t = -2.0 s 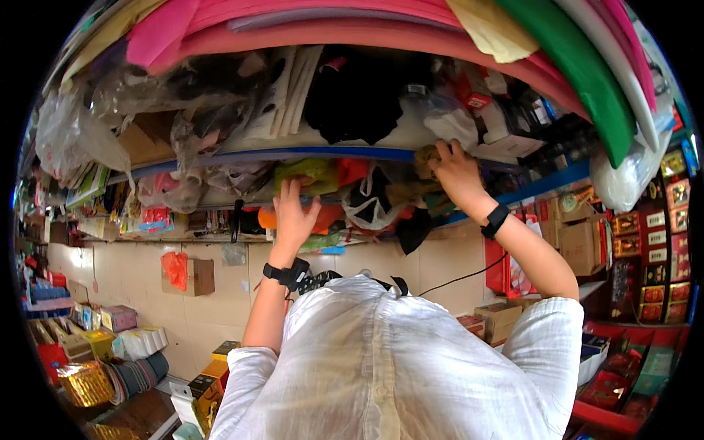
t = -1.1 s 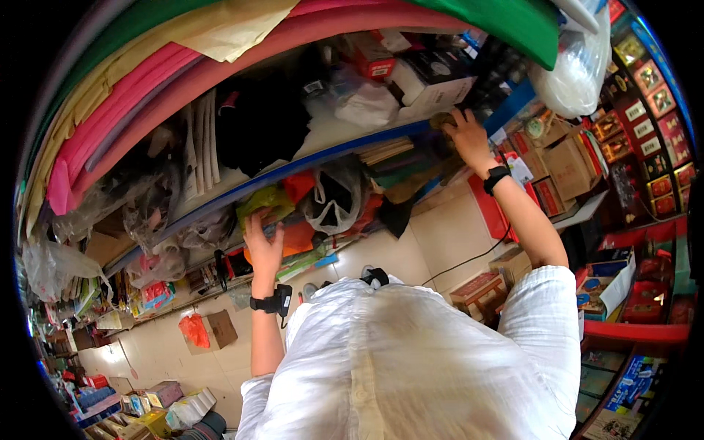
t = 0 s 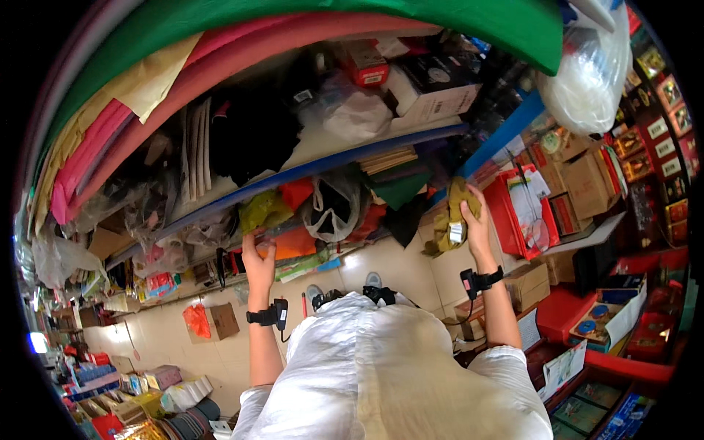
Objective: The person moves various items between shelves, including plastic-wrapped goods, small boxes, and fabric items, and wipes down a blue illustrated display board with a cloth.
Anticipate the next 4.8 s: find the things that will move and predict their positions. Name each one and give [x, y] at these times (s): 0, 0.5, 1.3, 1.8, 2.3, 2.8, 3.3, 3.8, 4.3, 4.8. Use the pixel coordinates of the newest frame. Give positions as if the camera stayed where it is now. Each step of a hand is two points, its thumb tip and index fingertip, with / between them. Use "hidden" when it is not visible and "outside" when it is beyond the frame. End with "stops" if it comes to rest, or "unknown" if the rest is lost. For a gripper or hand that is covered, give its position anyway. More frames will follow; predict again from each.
olive-yellow cleaning cloth: [453, 218] [417, 226] [348, 245] [330, 258] [299, 257] [250, 260] [209, 256] [184, 221] [191, 240] [204, 212]
clear plastic bag of dark goods: [148, 203] [148, 203] [148, 203] [146, 176] [135, 212] stops
left hand: [273, 240]/[265, 229] [243, 254]/[239, 247] [164, 222]/[172, 227] [157, 190]/[155, 198] [170, 239]/[159, 228] [173, 248]/[160, 233] [177, 246]/[165, 236] [186, 246]/[170, 239] [187, 257]/[174, 245] [182, 253]/[166, 242]
right hand: [463, 200]/[467, 185] [436, 202]/[415, 197] [359, 231]/[352, 213] [332, 238]/[329, 226] [290, 239]/[289, 226] [240, 249]/[239, 234] [198, 256]/[201, 234] [161, 238]/[156, 236] [185, 236]/[182, 233] [221, 217]/[206, 216]

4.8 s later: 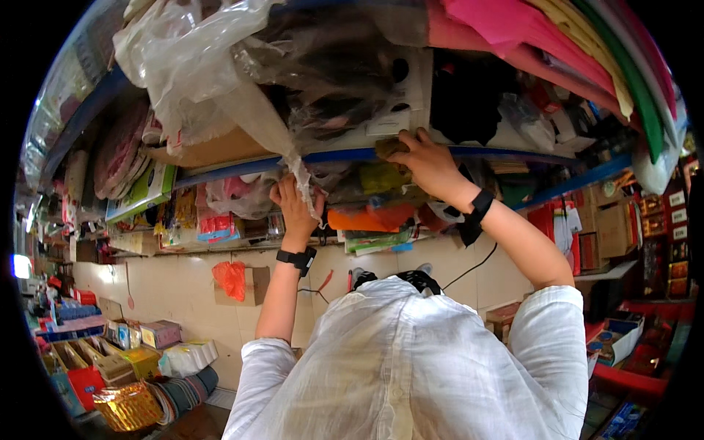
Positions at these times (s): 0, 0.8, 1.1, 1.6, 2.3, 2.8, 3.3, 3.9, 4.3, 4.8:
olive-yellow cleaning cloth: [392, 152] [495, 164] [476, 222] [472, 203] [465, 181] [426, 176] [359, 169] [382, 172] [455, 178] [461, 219]
left hand: [317, 191]/[305, 171] [326, 181]/[319, 162] [340, 174]/[337, 154] [336, 166]/[337, 150] [330, 160]/[334, 149] [341, 171]/[341, 155] [348, 170]/[342, 146] [327, 178]/[329, 157] [323, 186]/[326, 163] [430, 176]/[438, 152]
right hand: [416, 165]/[393, 157] [500, 185]/[493, 157] [485, 230]/[481, 205] [473, 202]/[481, 180] [464, 165]/[479, 148] [423, 167]/[438, 151] [359, 177]/[364, 157] [388, 176]/[390, 156] [457, 174]/[469, 153] [466, 212]/[475, 201]

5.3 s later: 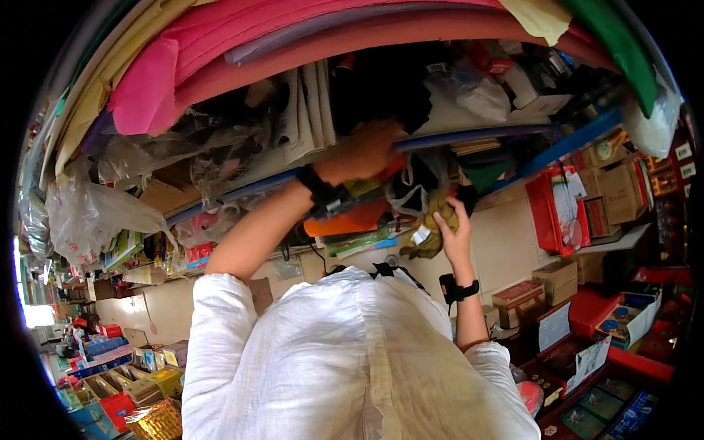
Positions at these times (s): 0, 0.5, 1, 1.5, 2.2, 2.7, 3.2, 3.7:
olive-yellow cleaning cloth: [430, 225] [457, 132] [445, 152] [439, 153] [425, 161] [379, 170] [425, 161] hidden
black fabric bundle: [381, 93] [388, 94] [372, 108] [383, 98] [365, 116] stops
left hand: [396, 154]/[403, 127] [331, 146]/[349, 127] [332, 133]/[344, 124] [371, 132]/[380, 116] [376, 166]/[375, 149] [308, 173]/[331, 182] [304, 169]/[324, 177] [294, 173]/[310, 171]
right hand: [437, 213]/[446, 200] [472, 130]/[450, 115] [437, 130]/[421, 126] [440, 126]/[424, 124] [405, 134]/[389, 135] [361, 149]/[339, 150] [424, 138]/[405, 135] [346, 161]/[337, 155]

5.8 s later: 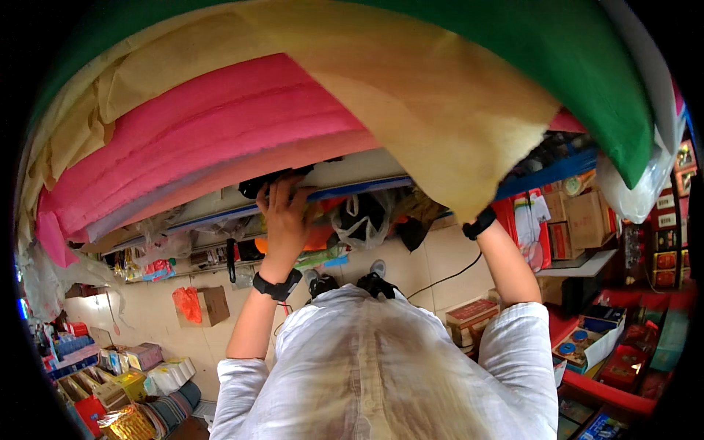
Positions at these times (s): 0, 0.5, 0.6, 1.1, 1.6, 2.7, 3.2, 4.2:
olive-yellow cleaning cloth: [424, 206] [373, 222] [382, 231] [451, 200] [375, 215] [456, 203] [414, 198] [455, 235]
left hand: [316, 208]/[311, 195] [310, 200]/[308, 191] [312, 199]/[307, 192] [310, 200]/[310, 188] [309, 197]/[308, 188] [306, 197]/[304, 189] [311, 197]/[310, 187] [299, 192]/[296, 184]
right hand: [434, 162]/[434, 159] [386, 177]/[387, 172] [406, 177]/[405, 170] [466, 163]/[466, 161] [381, 178]/[382, 171] [497, 161]/[498, 157] [421, 177]/[424, 164] [456, 241]/[456, 221]

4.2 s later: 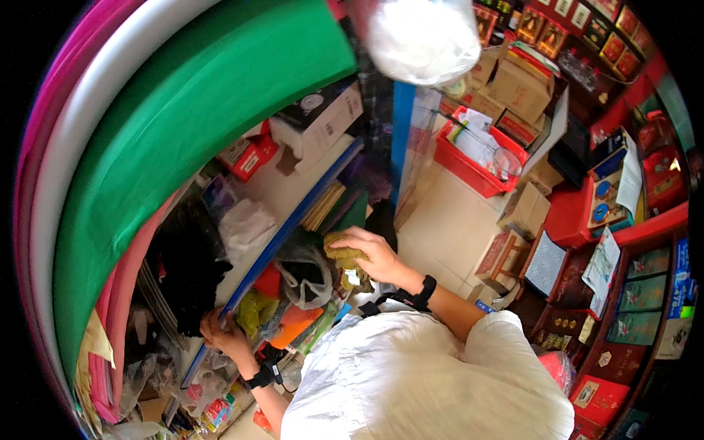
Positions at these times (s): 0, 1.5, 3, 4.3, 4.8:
olive-yellow cleaning cloth: [345, 257] [513, 195] [459, 18] [460, 26] [461, 7]
left hand: [227, 312]/[220, 309] [420, 143]/[397, 128] [370, 131]/[352, 132] [371, 126]/[359, 130] [360, 136]/[350, 136]
right hand: [354, 259]/[334, 247] [512, 193]/[509, 176] [444, 10]/outside [448, 18]/[446, 4] outside

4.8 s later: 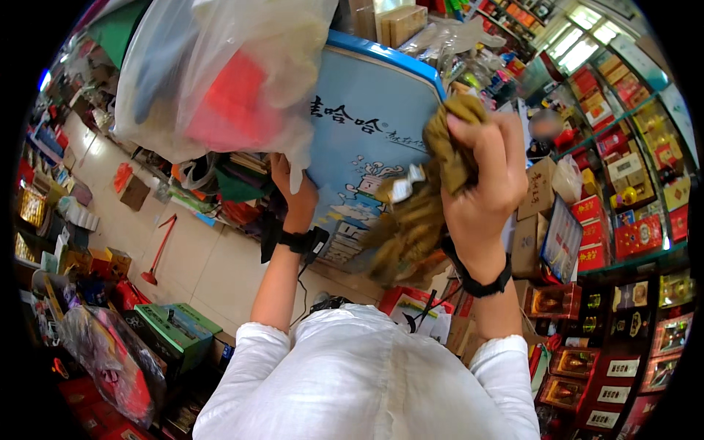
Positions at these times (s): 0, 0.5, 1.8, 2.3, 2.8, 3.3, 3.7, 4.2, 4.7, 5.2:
olive-yellow cleaning cloth: [431, 181] [433, 185] [413, 227] [383, 108] [377, 188] [426, 236] [437, 226] [436, 221] [416, 234] [444, 219]
left hand: [294, 163]/[297, 155] [291, 161]/[298, 155] [285, 148]/[297, 145] [279, 162]/[283, 166] [287, 158]/[293, 144] [280, 146]/[282, 133] [275, 156]/[271, 137] [262, 152]/[264, 138] [267, 152]/[270, 133] [282, 171]/[286, 160]
right hand: [442, 138]/[453, 121] [459, 156]/[477, 141] [422, 205]/[417, 181] [322, 101]/[321, 56] [391, 151]/[398, 119] [428, 234]/[453, 225] [434, 208]/[473, 197] [431, 211]/[453, 194] [407, 236]/[424, 221] [435, 212]/[455, 186]

